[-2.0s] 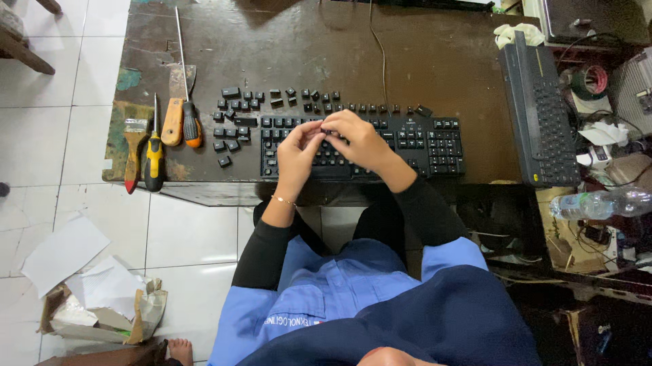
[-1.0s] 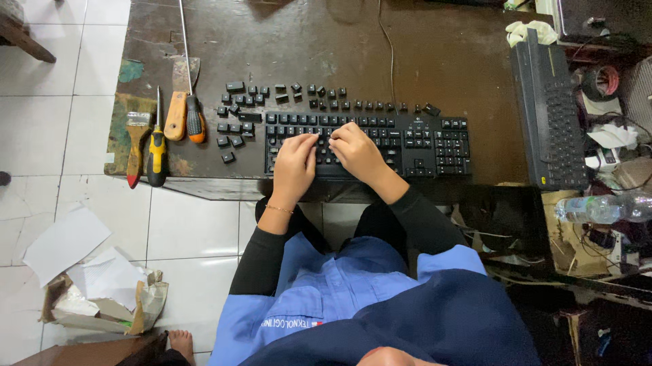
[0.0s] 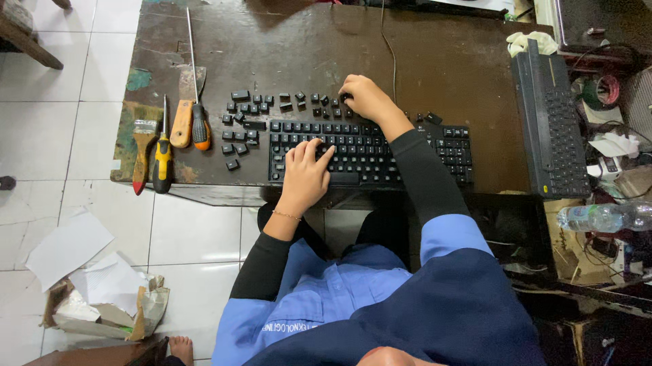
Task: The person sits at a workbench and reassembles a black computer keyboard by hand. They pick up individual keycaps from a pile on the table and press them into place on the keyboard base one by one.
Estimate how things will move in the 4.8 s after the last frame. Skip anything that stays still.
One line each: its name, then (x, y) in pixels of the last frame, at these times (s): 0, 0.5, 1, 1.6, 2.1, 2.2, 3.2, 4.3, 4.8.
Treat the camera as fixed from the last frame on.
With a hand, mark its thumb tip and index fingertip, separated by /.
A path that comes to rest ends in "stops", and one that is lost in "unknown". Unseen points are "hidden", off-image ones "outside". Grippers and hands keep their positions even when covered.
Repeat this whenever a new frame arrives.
small black keycap: (346, 97) (342, 107) (327, 143) (322, 148) (320, 151) (319, 151) (324, 149) hidden hidden
left hand: (323, 169)/(332, 150) (306, 163)/(311, 138) (302, 167)/(310, 147) (302, 169)/(311, 150) (304, 168)/(313, 148) (304, 167)/(314, 148) (309, 167)/(322, 154) (309, 169)/(323, 153) (293, 161)/(307, 138)
right hand: (344, 100)/(342, 94) (348, 107)/(339, 102) (329, 148)/(324, 142) (325, 149)/(324, 147) (323, 150)/(324, 151) (324, 151)/(325, 152) (327, 150)/(331, 154) (334, 143)/(328, 145) (336, 104)/(335, 99)

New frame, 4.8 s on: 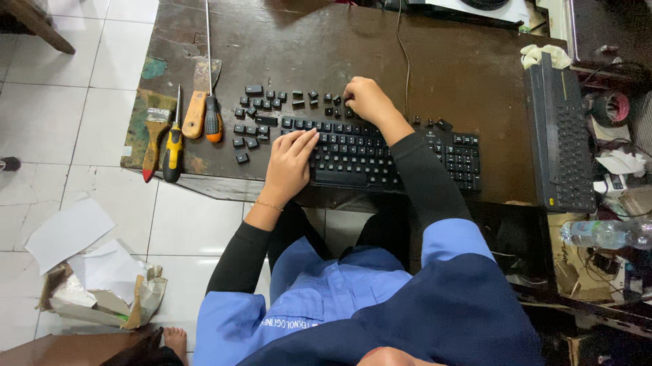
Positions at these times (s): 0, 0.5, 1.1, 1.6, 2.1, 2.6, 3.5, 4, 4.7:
small black keycap: (347, 102) (351, 94) (325, 149) (322, 144) (323, 147) (323, 147) hidden hidden hidden
small black keycap: (337, 100) (337, 100) (337, 100) (337, 100) (337, 100) (337, 100) (340, 93) (310, 141) (315, 146)
left hand: (303, 156)/(319, 135) (303, 158)/(318, 139) (302, 161)/(315, 141) (305, 163)/(319, 146) (309, 165)/(322, 151) (311, 165)/(322, 152) (295, 160)/(309, 141) (287, 164)/(299, 141) (290, 164)/(301, 142)
right hand: (348, 103)/(347, 98) (353, 97)/(350, 89) (327, 148)/(326, 148) (324, 147)/(326, 149) (327, 150)/(327, 152) (326, 153)/(329, 156) (340, 95)/(340, 90) (316, 148)/(317, 148) (318, 147)/(317, 146)

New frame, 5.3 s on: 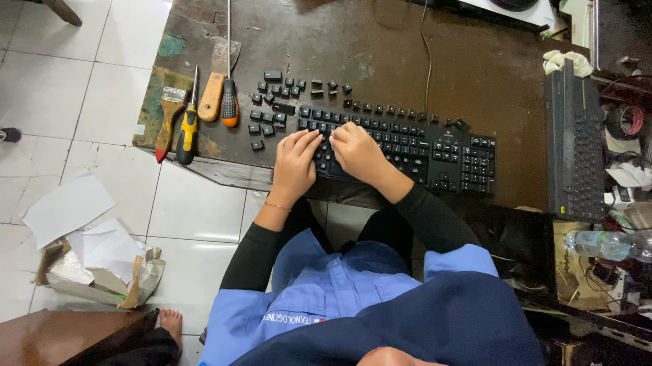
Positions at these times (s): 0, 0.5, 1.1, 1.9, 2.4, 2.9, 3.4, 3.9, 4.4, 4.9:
small black keycap: (347, 88) (347, 88) (347, 88) (347, 88) (355, 75) (373, 110) (378, 127) (367, 142) (370, 134) (348, 124)
left hand: (309, 157)/(323, 137) (316, 158)/(331, 142) (319, 158)/(333, 143) (318, 159)/(332, 142) (297, 157)/(309, 134) (305, 159)/(319, 136) (327, 152)/(336, 134) (350, 145)/(350, 142) (330, 141)/(334, 140) (304, 141)/(309, 138)
right hand: (332, 144)/(335, 145) (335, 147)/(333, 142) (334, 147)/(334, 143) (352, 84)/(352, 79) (354, 81)/(348, 76) (372, 118)/(368, 103) (371, 133)/(372, 118) (358, 145)/(359, 136) (363, 140)/(365, 130) (343, 129)/(343, 120)

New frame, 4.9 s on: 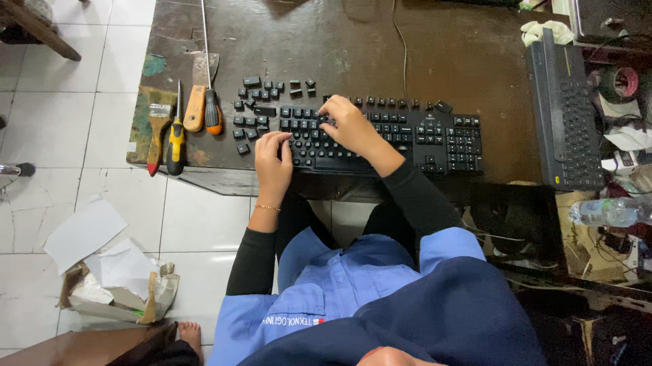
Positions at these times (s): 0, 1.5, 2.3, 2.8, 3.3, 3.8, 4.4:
small black keycap: (324, 118) (305, 134) hidden hidden hidden hidden hidden
small black keycap: (310, 83) (310, 83) (312, 80) (317, 71) (303, 113) (312, 129) (323, 125)
left hand: (286, 140)/(290, 136) (306, 155)/(307, 139) (327, 174)/(307, 133) (318, 180)/(308, 133) (316, 182)/(310, 135) (317, 180)/(310, 139) (319, 154)/(311, 132)
right hand: (324, 124)/(322, 115) (308, 142)/(310, 141) (309, 83)/(311, 78) (316, 70)/(317, 69) (311, 113)/(307, 113) (320, 131)/(314, 135) (321, 126)/(318, 124)

